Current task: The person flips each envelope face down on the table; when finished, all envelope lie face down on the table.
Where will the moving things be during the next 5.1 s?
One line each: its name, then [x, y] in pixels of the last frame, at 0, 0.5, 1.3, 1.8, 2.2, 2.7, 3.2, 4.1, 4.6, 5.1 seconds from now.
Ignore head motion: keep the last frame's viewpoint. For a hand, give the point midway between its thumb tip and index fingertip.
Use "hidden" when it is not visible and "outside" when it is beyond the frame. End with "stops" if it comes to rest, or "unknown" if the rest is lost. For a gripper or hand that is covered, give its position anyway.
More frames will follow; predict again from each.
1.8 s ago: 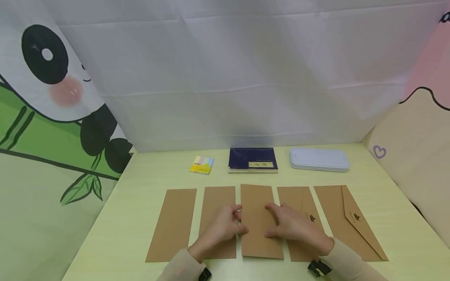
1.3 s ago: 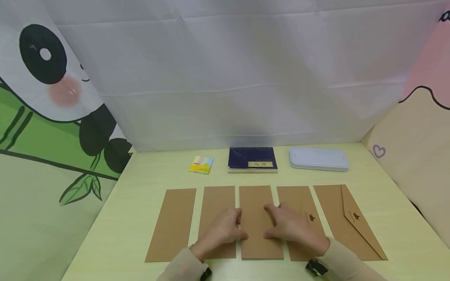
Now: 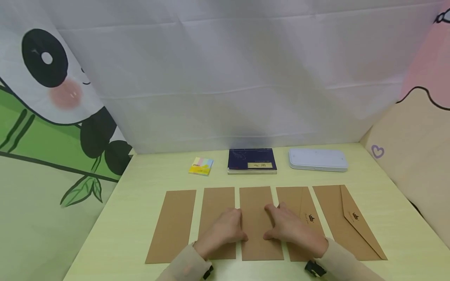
left hand: [238, 230] [249, 227] [274, 223] [273, 229] [272, 229] [273, 228] [274, 227] [289, 219] [293, 215] [295, 214]
right hand: [258, 221] [280, 214] [300, 214] [302, 215] [302, 215] [303, 212] [310, 208] [307, 200] [301, 204] [296, 211]

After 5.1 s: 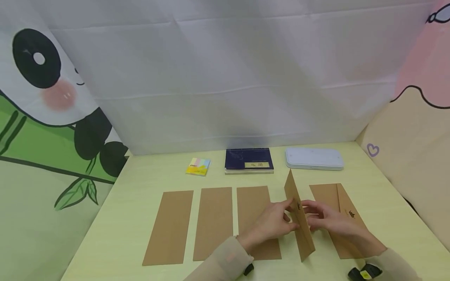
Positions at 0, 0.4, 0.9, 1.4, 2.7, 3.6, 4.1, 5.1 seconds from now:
left hand: [292, 213] [293, 208] [295, 202] [293, 200] [276, 211] [273, 222] [273, 223] [287, 208]
right hand: [293, 210] [293, 208] [294, 208] [292, 209] [293, 214] [293, 216] [293, 216] [303, 211]

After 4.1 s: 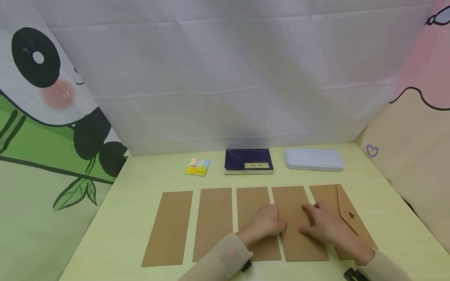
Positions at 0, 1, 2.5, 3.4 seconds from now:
left hand: [273, 224] [287, 209] [308, 221] [309, 223]
right hand: [292, 217] [303, 212] [343, 207] [341, 209]

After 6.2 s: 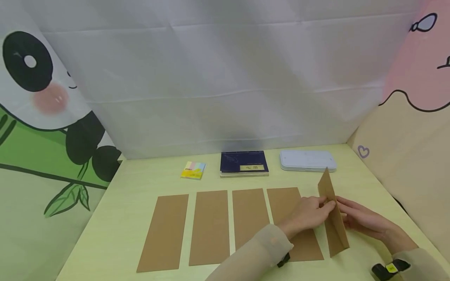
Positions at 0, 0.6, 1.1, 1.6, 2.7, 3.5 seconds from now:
left hand: [325, 203] [328, 198] [323, 197] [317, 206] [317, 230] [319, 231]
right hand: [325, 201] [325, 200] [329, 204] [334, 205] [334, 209] [332, 210]

